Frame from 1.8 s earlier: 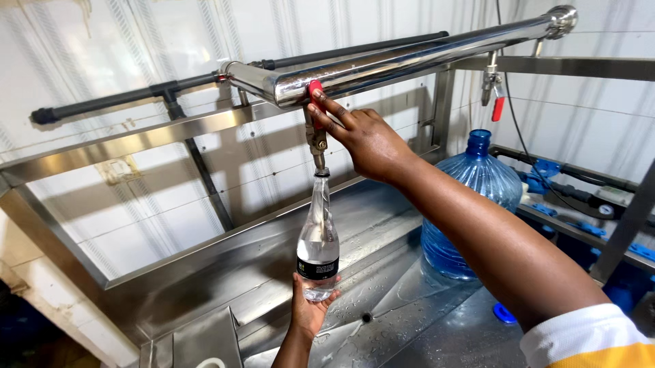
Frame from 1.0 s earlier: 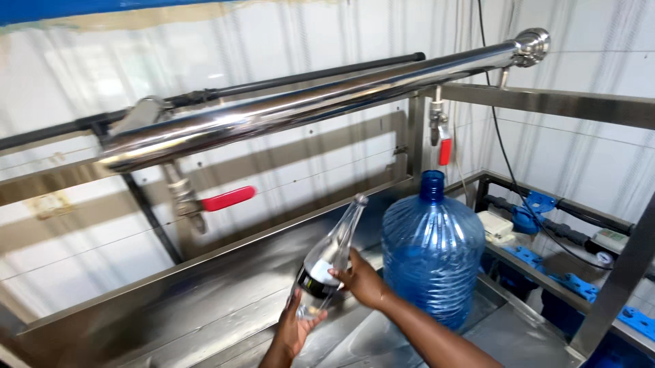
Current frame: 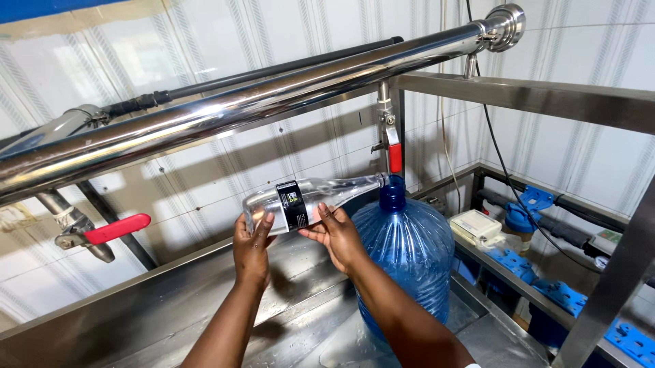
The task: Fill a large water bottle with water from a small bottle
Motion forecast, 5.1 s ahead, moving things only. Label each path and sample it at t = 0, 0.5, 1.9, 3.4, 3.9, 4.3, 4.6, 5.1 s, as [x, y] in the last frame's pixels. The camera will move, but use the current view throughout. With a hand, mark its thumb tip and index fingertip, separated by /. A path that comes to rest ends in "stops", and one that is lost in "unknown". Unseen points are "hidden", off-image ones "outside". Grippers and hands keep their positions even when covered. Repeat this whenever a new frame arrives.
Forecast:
small clear bottle with black label: [305, 202] [305, 193] [308, 191] [307, 182] stops
left hand: [274, 211]/[255, 208] [270, 198]/[248, 196] [284, 197]/[249, 190] [277, 181]/[242, 170] [274, 186]/[243, 176] stops
right hand: [320, 205]/[318, 210] [318, 194]/[314, 202] [309, 215]/[311, 209] [332, 196]/[322, 196] [328, 190]/[325, 187] stops

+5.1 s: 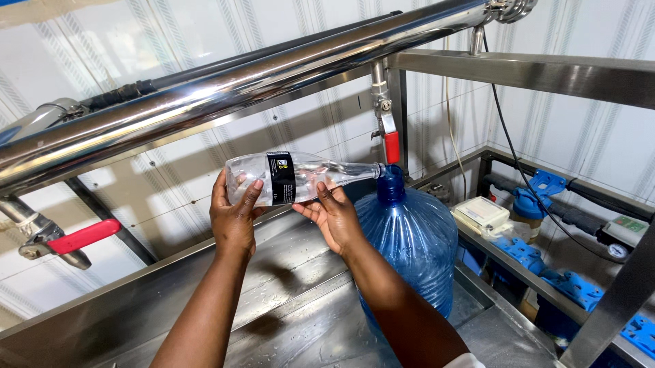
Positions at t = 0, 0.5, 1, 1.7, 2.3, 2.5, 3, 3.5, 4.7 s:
small clear bottle with black label: [296, 177] [297, 176] [294, 178] [296, 175] [297, 173] [297, 173] [298, 171] [301, 159] [260, 302]
left hand: [262, 178]/[227, 169] [259, 179]/[226, 168] [259, 180]/[224, 169] [259, 179]/[224, 166] [263, 175]/[224, 157] [266, 176]/[225, 155] [265, 179]/[223, 152] [273, 161]/[227, 128] [262, 349]/[236, 316]
right hand: [319, 179]/[314, 175] [320, 182]/[316, 181] [317, 182]/[314, 181] [318, 182]/[315, 180] [319, 186]/[312, 182] [320, 184]/[313, 180] [318, 197]/[309, 193] [298, 235]/[293, 229] [248, 328]/[263, 284]

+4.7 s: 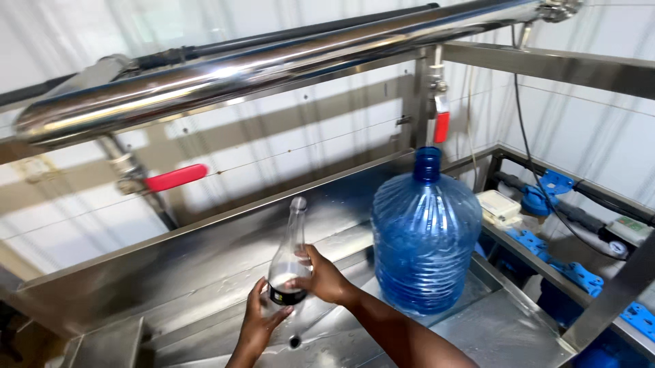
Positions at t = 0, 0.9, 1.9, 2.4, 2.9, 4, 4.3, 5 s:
small clear bottle with black label: [291, 266] [254, 331] [265, 340] [264, 343] [272, 341] [272, 336] [268, 338] [262, 343]
red valve handle: [441, 127] [441, 127] [441, 127] [441, 127] [441, 127] [441, 127] [433, 115] [416, 92]
left hand: [290, 309]/[264, 279] [260, 330]/[252, 312] [271, 343]/[266, 317] [268, 342]/[269, 317] [279, 336]/[268, 320] [280, 340]/[274, 325] [274, 346]/[265, 322] [272, 337]/[261, 319]
right hand: [285, 285]/[295, 249] [240, 271]/[241, 238] [206, 242]/[224, 221] [254, 347]/[263, 322] [276, 343]/[271, 305] [287, 186]/[270, 166] [428, 118]/[447, 103] [441, 74]/[417, 84]

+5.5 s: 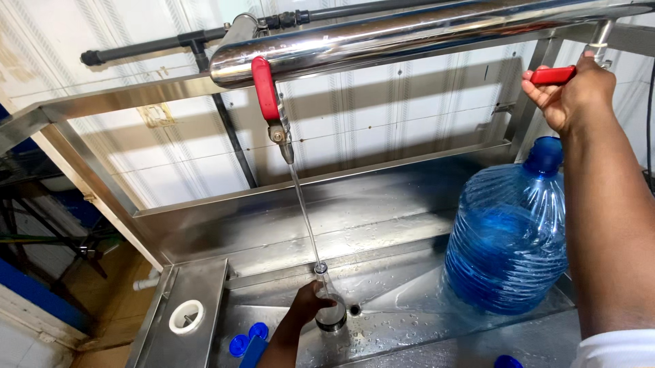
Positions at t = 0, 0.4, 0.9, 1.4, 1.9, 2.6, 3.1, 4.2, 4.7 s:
red valve handle: [553, 76] [552, 102] [577, 120] [558, 131] [548, 75] [551, 77] [549, 85] [592, 113] [596, 113]
left hand: [337, 303]/[328, 284] [337, 305]/[326, 283] [336, 303]/[326, 283] [335, 305]/[327, 284] [336, 307]/[323, 287] [346, 305]/[321, 294] [333, 295]/[323, 266] [334, 291]/[324, 279] [334, 291]/[326, 278]
right hand: [591, 53]/[553, 66] [587, 74]/[571, 79] [584, 83]/[585, 94] [576, 90]/[588, 95] [586, 50]/[556, 60] [587, 52]/[548, 66] [581, 58]/[554, 77] [577, 99]/[606, 99] [581, 101]/[612, 95]

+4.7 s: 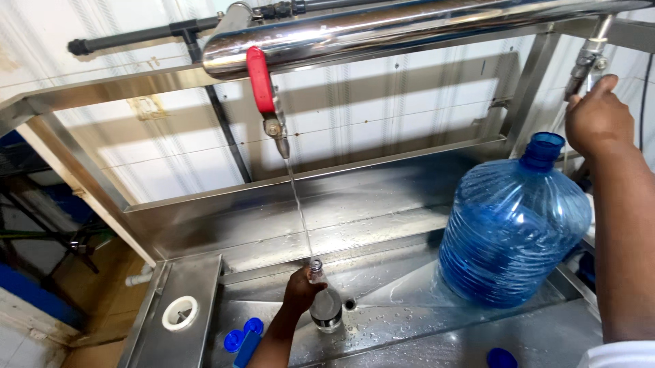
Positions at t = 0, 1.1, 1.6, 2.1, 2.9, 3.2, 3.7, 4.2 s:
small clear bottle with black label: [324, 301] [324, 301] [331, 302] [332, 295] [319, 243] [316, 238] [310, 235] [308, 225]
left hand: [328, 284]/[320, 271] [326, 293]/[322, 277] [331, 329]/[319, 288] [334, 323]/[331, 291] [320, 279]/[317, 253] [317, 273]/[314, 244] [309, 264]/[309, 240] [304, 255]/[306, 231]
right hand: [573, 95]/[603, 89] [334, 333]/[334, 289] [331, 336]/[346, 287] [324, 324]/[339, 289] [314, 288]/[326, 249] [311, 282]/[324, 240] [303, 275]/[317, 237] [302, 266]/[316, 227]

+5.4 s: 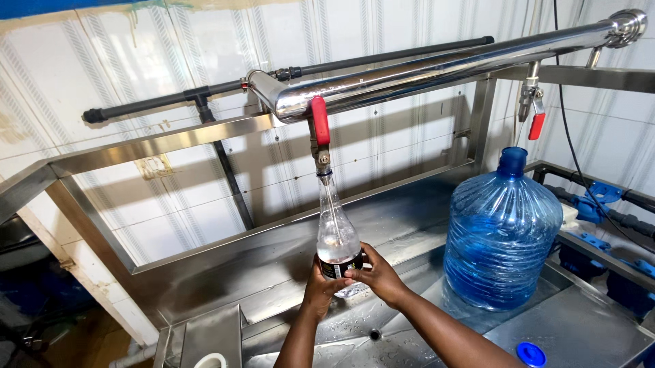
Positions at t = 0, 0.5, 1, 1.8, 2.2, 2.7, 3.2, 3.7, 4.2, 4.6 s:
small clear bottle with black label: [338, 242] [336, 242] [336, 243] [335, 243] [335, 245] [334, 244] [335, 244] [337, 244] [333, 246] [329, 252]
left hand: [351, 281]/[332, 248] [346, 279]/[333, 251] [347, 280]/[329, 250] [326, 280]/[336, 260] [316, 276]/[340, 262] [310, 270]/[330, 255] [316, 274]/[331, 259] [321, 279]/[336, 264] [323, 281]/[337, 265] [321, 287]/[335, 271]
right hand: [345, 271]/[348, 246] [362, 250]/[350, 242] [334, 233]/[336, 208] [337, 232]/[332, 219] [338, 232]/[332, 221] [340, 231]/[333, 221] [344, 231]/[335, 221] [346, 232]/[335, 220] [371, 151]/[334, 110] [352, 146]/[306, 119]

